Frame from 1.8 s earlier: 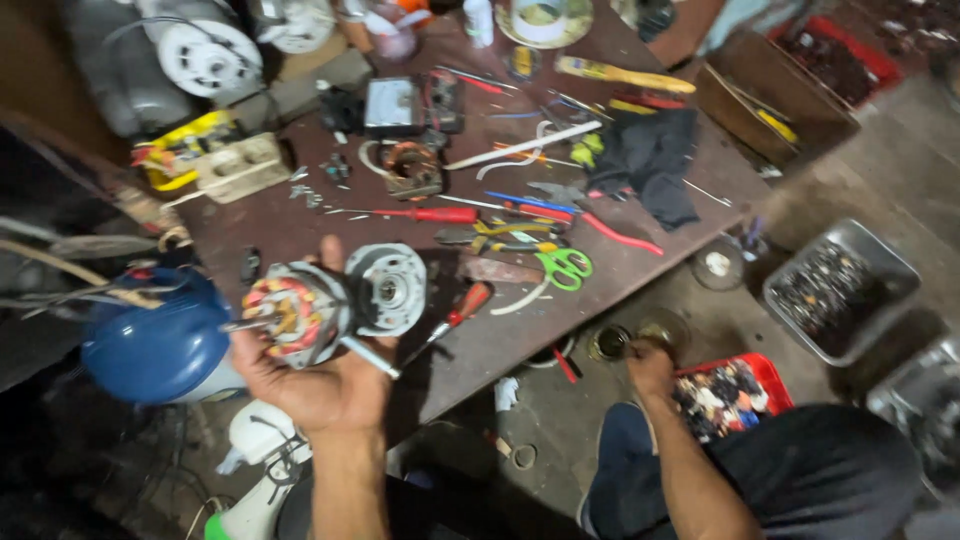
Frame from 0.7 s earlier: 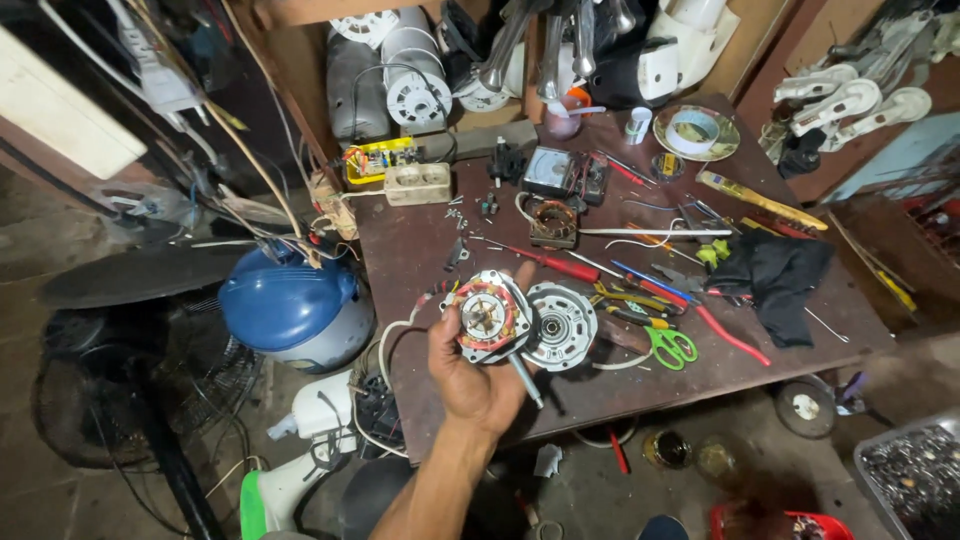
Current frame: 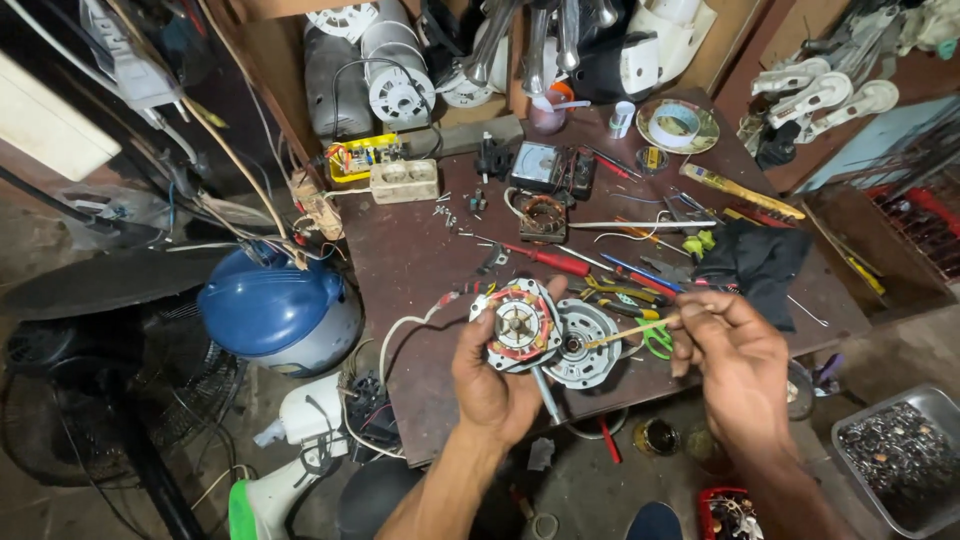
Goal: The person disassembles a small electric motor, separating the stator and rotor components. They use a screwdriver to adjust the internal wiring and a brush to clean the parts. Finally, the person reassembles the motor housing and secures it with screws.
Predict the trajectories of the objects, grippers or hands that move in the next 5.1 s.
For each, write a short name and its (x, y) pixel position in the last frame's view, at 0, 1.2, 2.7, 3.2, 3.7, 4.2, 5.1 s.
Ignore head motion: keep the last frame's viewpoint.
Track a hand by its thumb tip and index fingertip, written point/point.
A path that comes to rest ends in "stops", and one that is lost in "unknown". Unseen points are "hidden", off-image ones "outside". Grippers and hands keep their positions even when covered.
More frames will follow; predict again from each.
electric motor body with copper windings and shaft: (519, 326) (524, 329) (521, 327) (527, 330) (484, 312) (462, 301) (460, 302)
round metal motor end cover: (579, 343) (584, 350) (584, 352) (589, 355) (557, 329) (533, 310) (529, 314)
thin wooden applicator stick: (633, 330) (607, 330) (597, 327) (601, 328) (876, 354) (818, 432) (774, 492)
left hand: (489, 313)/(539, 290) (499, 317)/(535, 287) (498, 313)/(530, 294) (500, 315)/(554, 292) (449, 301)/(495, 274) (427, 296)/(466, 266) (428, 294)/(476, 255)
right hand: (688, 312)/(681, 303) (642, 297)/(626, 292) (624, 292)/(614, 282) (616, 295)/(605, 304) outside (712, 452)/(709, 436) (745, 444)/(734, 450)

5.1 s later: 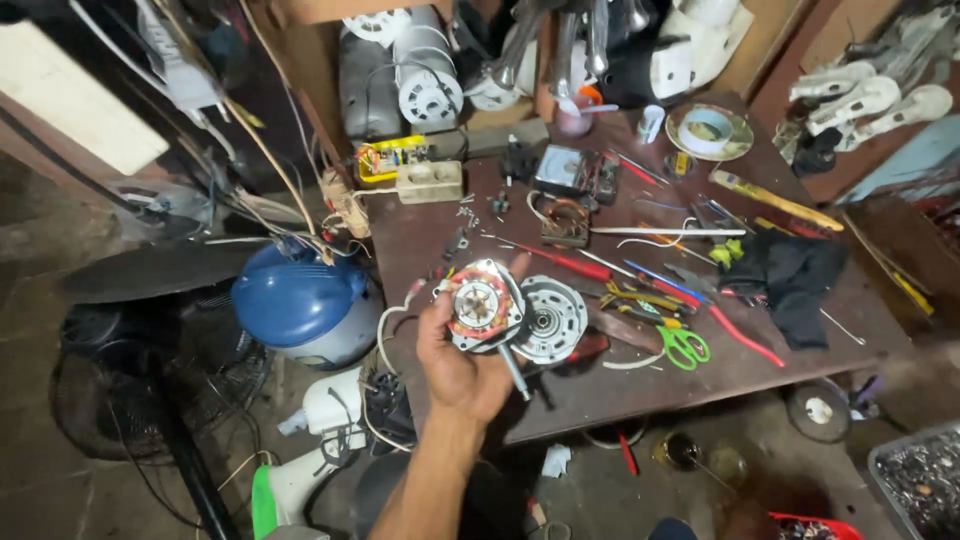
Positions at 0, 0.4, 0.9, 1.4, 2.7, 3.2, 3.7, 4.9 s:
electric motor body with copper windings and shaft: (480, 305) (484, 304) (511, 315) (507, 317) (505, 318) (508, 319) (477, 309) (482, 315)
round metal motor end cover: (549, 320) (551, 320) (573, 344) (569, 344) (564, 343) (568, 342) (549, 309) (546, 320)
thin wooden applicator stick: (802, 519) (751, 463) (628, 331) (605, 331) (583, 347) hidden hidden hidden
left hand: (449, 295)/(499, 258) (453, 292)/(504, 259) (484, 296)/(532, 287) (481, 296)/(527, 289) (478, 299)/(519, 285) (480, 301)/(513, 290) (444, 308)/(469, 268) (452, 312)/(483, 274)
right hand: (772, 466)/(761, 472) (863, 466)/(853, 475) (694, 324)/(689, 310) (658, 322)/(653, 306) (611, 361)/(601, 347) (670, 367)/(659, 352) (795, 490)/(793, 476) (766, 523)/(766, 519)

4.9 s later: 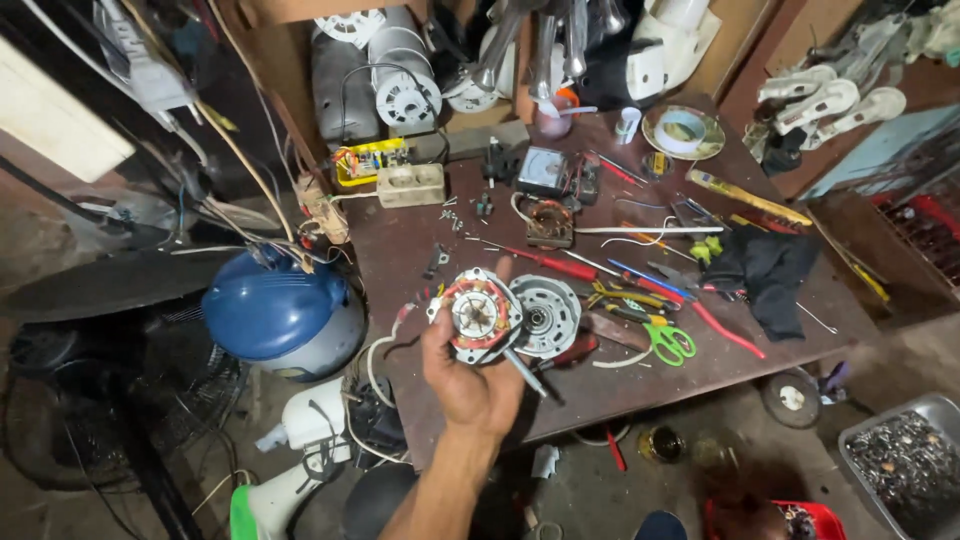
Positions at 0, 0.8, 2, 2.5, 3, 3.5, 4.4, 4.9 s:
electric motor body with copper windings and shaft: (478, 315) (507, 324) (501, 323) (436, 303) (453, 297) (483, 304) (471, 300) (492, 316)
round metal motor end cover: (543, 316) (568, 328) (560, 326) (506, 294) (526, 295) (555, 319) (603, 297) (531, 288)
left hand: (449, 313)/(477, 274) (484, 318)/(516, 289) (471, 316)/(505, 282) (395, 306)/(411, 279) (419, 295)/(446, 260) (449, 294)/(498, 267) (444, 285)/(485, 265) (440, 292)/(511, 274)
right hand: (751, 506)/(751, 503) (660, 342)/(663, 324) (760, 411)/(753, 396) (751, 452)/(760, 446) (700, 447)/(699, 450) (659, 344)/(599, 343) (636, 307)/(609, 276) (535, 327)/(563, 272)

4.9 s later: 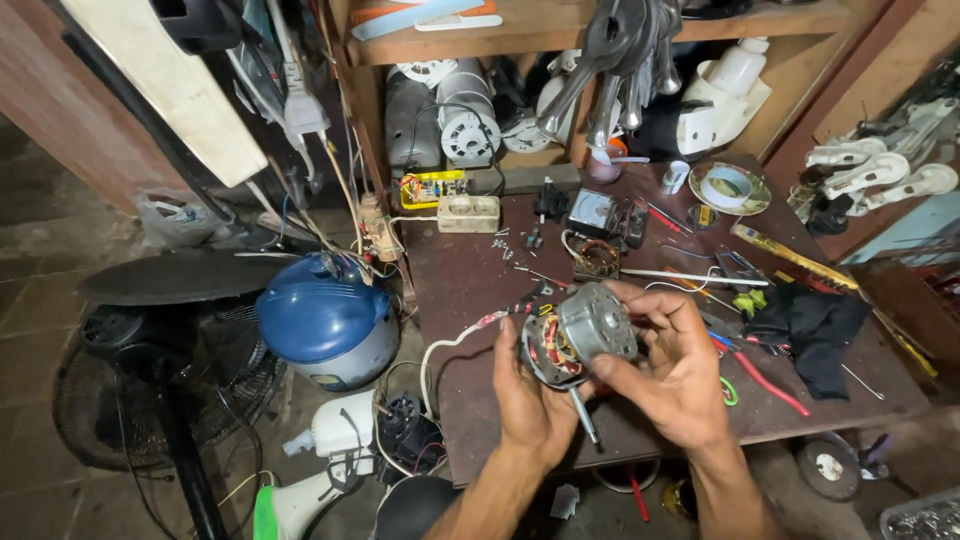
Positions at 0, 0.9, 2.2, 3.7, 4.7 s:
electric motor body with copper windings and shaft: (554, 348) (555, 347) (559, 351) (555, 328) (522, 331)
round metal motor end cover: (598, 326) (595, 347) (588, 357) (529, 345) (485, 343)
left hand: (507, 320)/(574, 311) (515, 322)/(573, 309) (525, 330)/(570, 308) (504, 331)/(534, 310) (450, 311)/(539, 304)
right hand: (600, 362)/(631, 313) (580, 387)/(605, 299) (554, 395)/(605, 321) (549, 351)/(570, 305) (599, 302)/(585, 293)

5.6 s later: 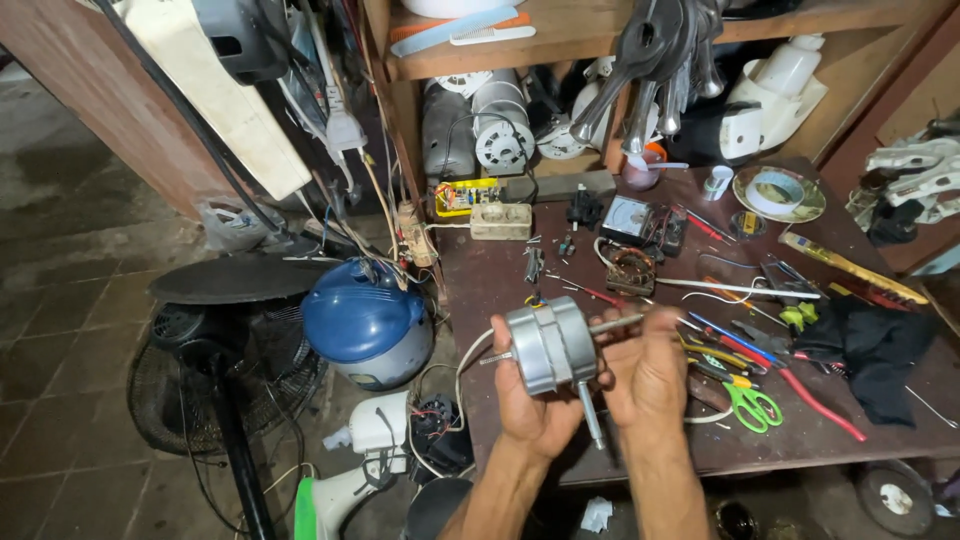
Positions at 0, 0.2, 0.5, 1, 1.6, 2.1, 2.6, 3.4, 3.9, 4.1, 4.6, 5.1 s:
electric motor body with copper windings and shaft: (567, 342) (564, 338) (565, 337) (564, 335) (593, 331) (583, 343) (561, 275) (549, 384) (555, 385) (544, 383) (535, 378) (558, 386)
round metal motor end cover: (530, 351) (527, 348) (528, 345) (527, 344) (558, 337) (551, 344) (527, 280) (522, 385) (532, 377) (519, 372) (510, 364) (539, 370)
left hand: (495, 320)/(572, 309) (493, 319)/(570, 310) (495, 319)/(566, 310) (493, 318)/(567, 309) (525, 304)/(568, 311) (484, 329)/(513, 362) (446, 333)/(472, 334) (560, 383)/(515, 366) (565, 410)/(520, 354) (551, 406)/(507, 347) (533, 407)/(503, 336) (564, 412)/(543, 345)
right hand: (664, 311)/(643, 315) (653, 314)/(646, 287) (676, 314)/(651, 293) (642, 313)/(642, 308) (561, 357)/(607, 313) (543, 357)/(598, 333) (524, 303)/(576, 267) (558, 396)/(571, 380) (572, 453)/(598, 380) (646, 427)/(654, 386) (607, 388)/(594, 367) (580, 363)/(573, 356)

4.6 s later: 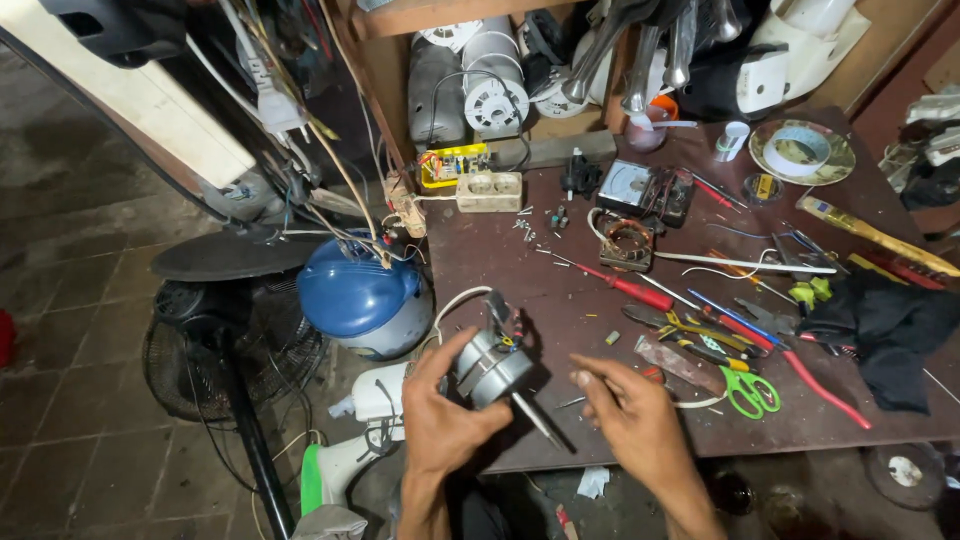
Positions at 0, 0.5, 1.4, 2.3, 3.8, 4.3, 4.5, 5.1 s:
electric motor body with copper windings and shaft: (502, 375) (527, 383) (521, 367) (520, 357) (519, 370) (524, 371) (524, 369) (535, 381)
round metal motor end cover: (477, 360) (508, 366) (501, 360) (496, 347) (500, 359) (502, 355) (503, 353) (513, 364)
left hand: (500, 406)/(471, 330) (532, 411)/(512, 339) (534, 383)/(497, 341) (538, 377)/(500, 321) (530, 387)/(510, 332) (531, 394)/(499, 338) (532, 393)/(501, 340) (550, 397)/(507, 356)
right hand: (581, 383)/(570, 359) (554, 356)/(549, 346) (610, 294)/(608, 284) (533, 213)/(524, 206) (535, 349)/(538, 343) (540, 350)/(539, 350) (544, 349)/(547, 349) (562, 359)/(558, 342)

